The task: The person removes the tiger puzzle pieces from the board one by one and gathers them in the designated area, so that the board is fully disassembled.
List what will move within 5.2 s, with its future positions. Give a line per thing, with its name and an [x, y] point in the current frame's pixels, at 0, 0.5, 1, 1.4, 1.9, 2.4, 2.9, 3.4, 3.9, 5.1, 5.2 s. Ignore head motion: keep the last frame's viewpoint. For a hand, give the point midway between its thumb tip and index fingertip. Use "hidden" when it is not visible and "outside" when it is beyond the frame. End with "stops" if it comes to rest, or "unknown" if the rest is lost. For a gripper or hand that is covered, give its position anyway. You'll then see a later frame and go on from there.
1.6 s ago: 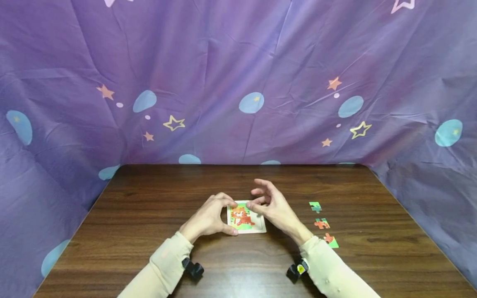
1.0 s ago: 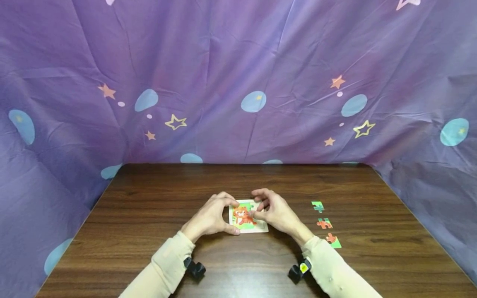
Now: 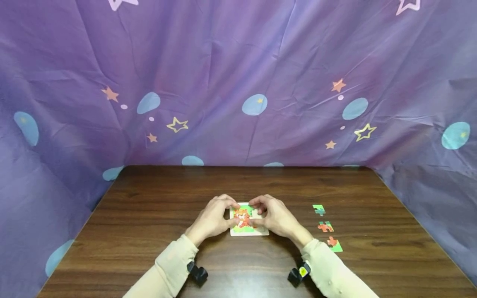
green puzzle edge piece with orange patch: [249, 209] [249, 208] [249, 208] [249, 208] [249, 208] [249, 208] [249, 207] [249, 206] [249, 206] [295, 185] [298, 186]
right hand: [256, 211] [256, 212] [255, 212] [257, 208] [255, 210] [255, 210] [257, 208] [257, 208] [257, 207] [303, 186] [306, 187]

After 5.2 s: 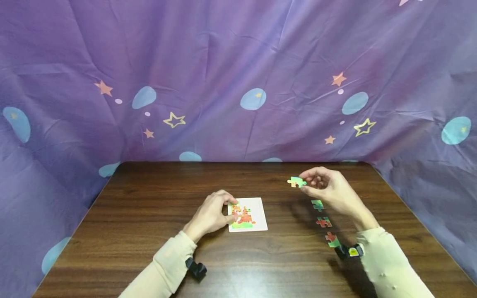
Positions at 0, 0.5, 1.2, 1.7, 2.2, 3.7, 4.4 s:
green puzzle edge piece with orange patch: [297, 182] [301, 192] [298, 204] [299, 203] [299, 204] hidden [299, 204]
right hand: [305, 183] [308, 192] [306, 202] [307, 202] [307, 201] [263, 186] [251, 204]

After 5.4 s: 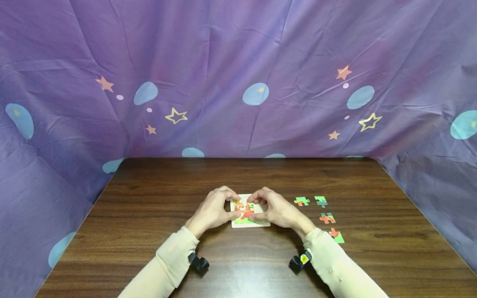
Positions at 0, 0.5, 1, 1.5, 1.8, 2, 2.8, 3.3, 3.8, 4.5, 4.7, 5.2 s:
orange tiger body puzzle piece: [250, 209] [250, 209] [250, 209] [250, 209] [249, 208] [249, 208] [249, 208] [251, 204] [260, 189] [303, 190] [309, 197] [308, 214]
right hand: [256, 209] [256, 208] [255, 208] [256, 207] [256, 206] [257, 207] [257, 207] [258, 202] [269, 188] [308, 188] [314, 195] [314, 211]

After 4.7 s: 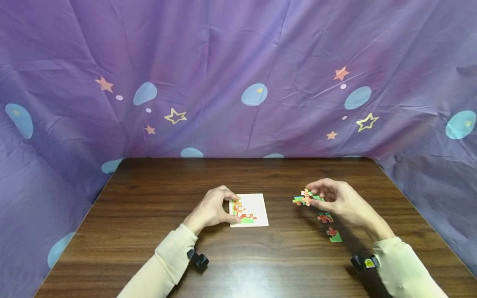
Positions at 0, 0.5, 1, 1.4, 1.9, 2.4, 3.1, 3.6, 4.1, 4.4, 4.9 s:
orange tiger body puzzle piece: [307, 196] [306, 213] stops
right hand: [312, 194] [313, 210] [312, 212] [312, 212] [308, 197] [286, 183] [257, 195] [254, 208] [256, 218] stops

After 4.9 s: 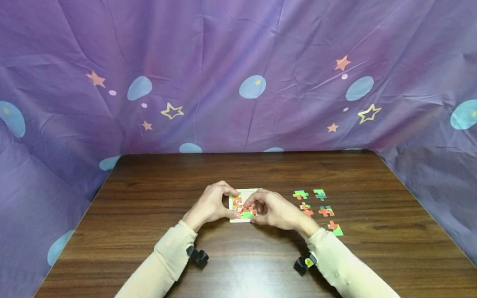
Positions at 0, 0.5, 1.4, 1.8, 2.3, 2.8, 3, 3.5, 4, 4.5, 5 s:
orange and green tiger paws puzzle piece: [248, 214] [248, 212] [273, 182] [295, 181] [317, 199] [317, 219] [317, 225] stops
right hand: [255, 213] [256, 211] [278, 183] [301, 181] [321, 197] [321, 217] [321, 222] [320, 225] [319, 225] [317, 218] [299, 185]

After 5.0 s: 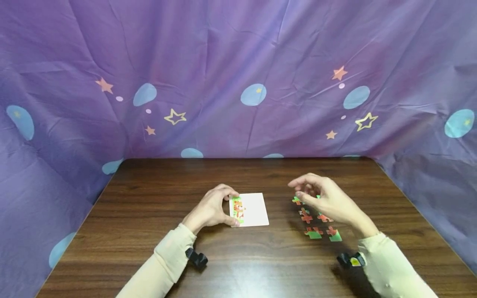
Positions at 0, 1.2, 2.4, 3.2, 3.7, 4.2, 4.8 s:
right hand: [298, 189] [248, 193] [245, 203] stops

